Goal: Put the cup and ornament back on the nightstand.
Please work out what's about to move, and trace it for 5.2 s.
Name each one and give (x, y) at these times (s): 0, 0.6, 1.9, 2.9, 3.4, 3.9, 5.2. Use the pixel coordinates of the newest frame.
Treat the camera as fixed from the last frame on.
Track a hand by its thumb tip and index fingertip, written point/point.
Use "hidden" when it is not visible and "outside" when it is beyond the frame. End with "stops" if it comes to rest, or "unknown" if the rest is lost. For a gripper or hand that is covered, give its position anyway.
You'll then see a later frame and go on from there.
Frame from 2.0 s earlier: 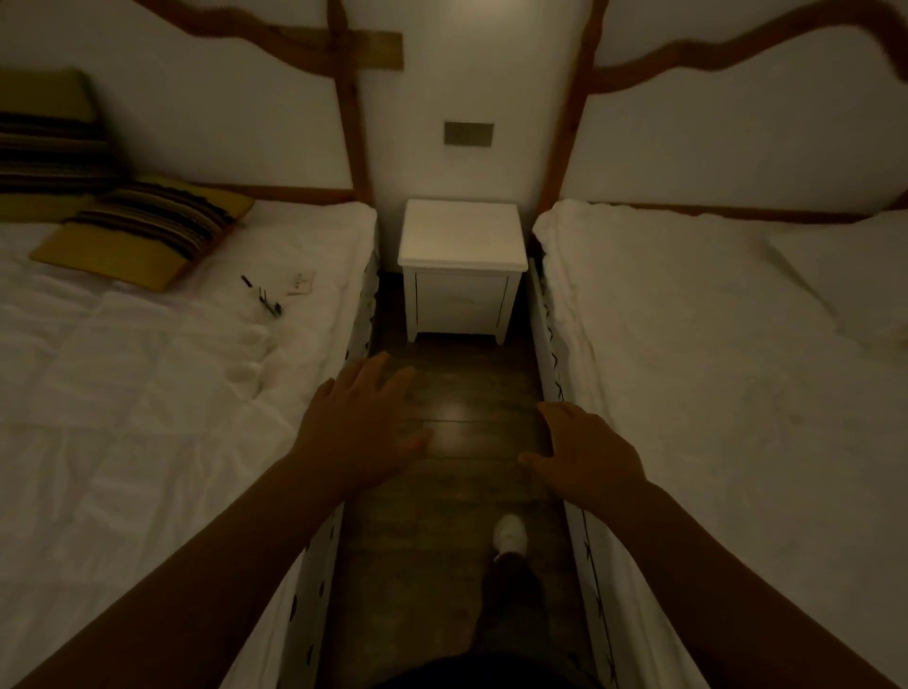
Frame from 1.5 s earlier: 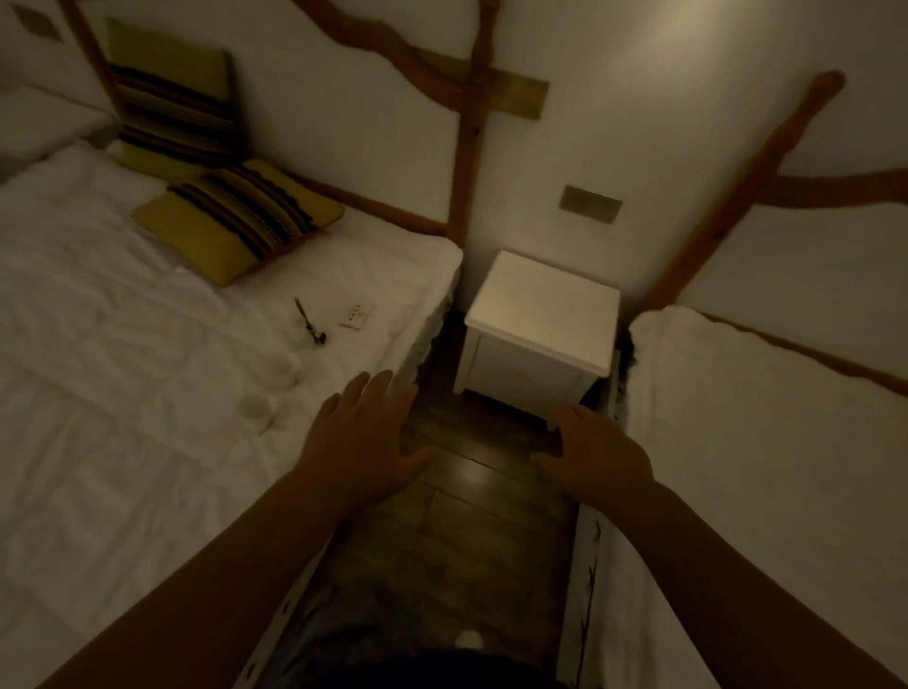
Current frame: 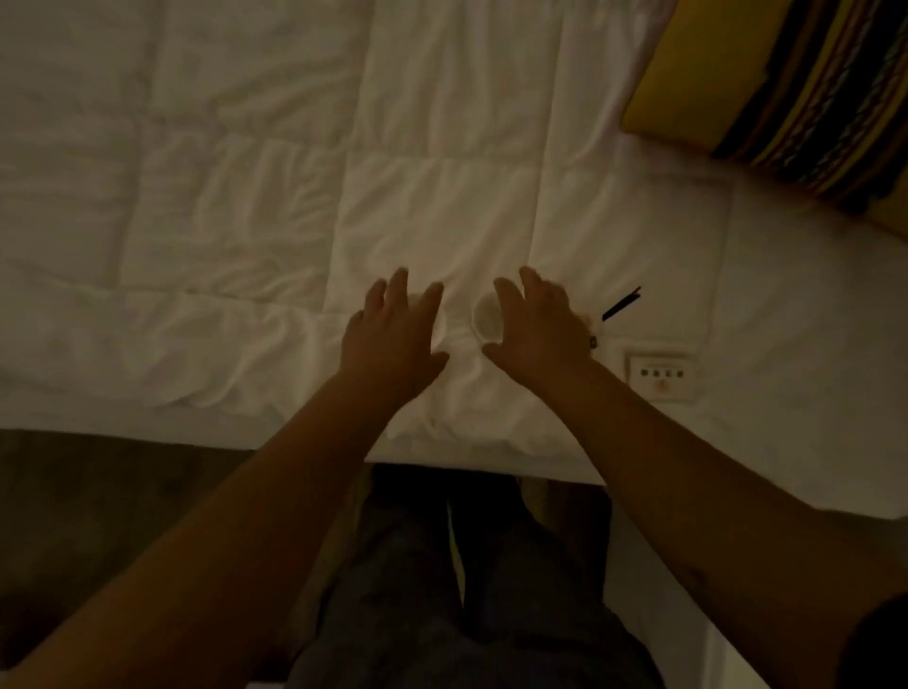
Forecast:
white cup: (423, 320) (420, 316) (706, 501) (877, 657) (905, 656) outside hidden
white cup: (495, 318) (491, 312) (735, 565) outside outside outside hidden
left hand: (448, 355)/(434, 277) (430, 353)/(435, 291) (691, 535)/(751, 508) (847, 670)/outside (878, 668)/outside (888, 671)/outside (700, 468)/(676, 390)
right hand: (482, 343)/(503, 276) (472, 337)/(480, 280) (694, 557)/(768, 537) outside outside outside (698, 444)/(749, 400)

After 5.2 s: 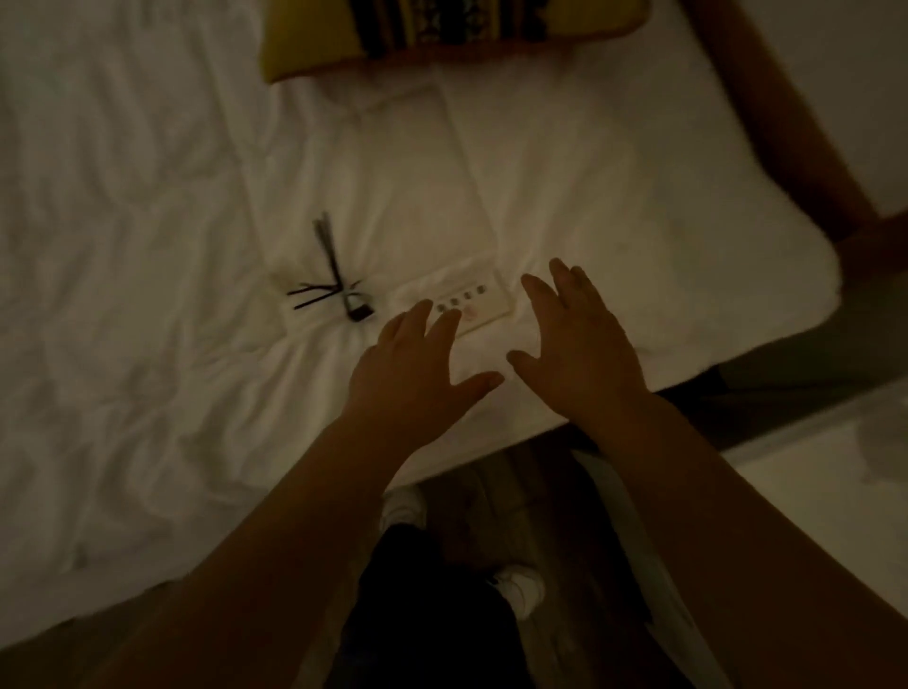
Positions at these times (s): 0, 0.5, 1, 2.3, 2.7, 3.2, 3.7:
reed diffuser with white rose: (348, 297) (348, 297) (351, 291) outside outside outside outside
small white sign card: (467, 303) (467, 303) (472, 324) (880, 632) outside outside outside
left hand: (500, 374)/(451, 303) (352, 340)/(313, 301) (366, 295)/(357, 275) outside outside outside outside
right hand: (506, 348)/(532, 270) (434, 332)/(427, 261) (443, 346)/(448, 276) outside outside outside outside

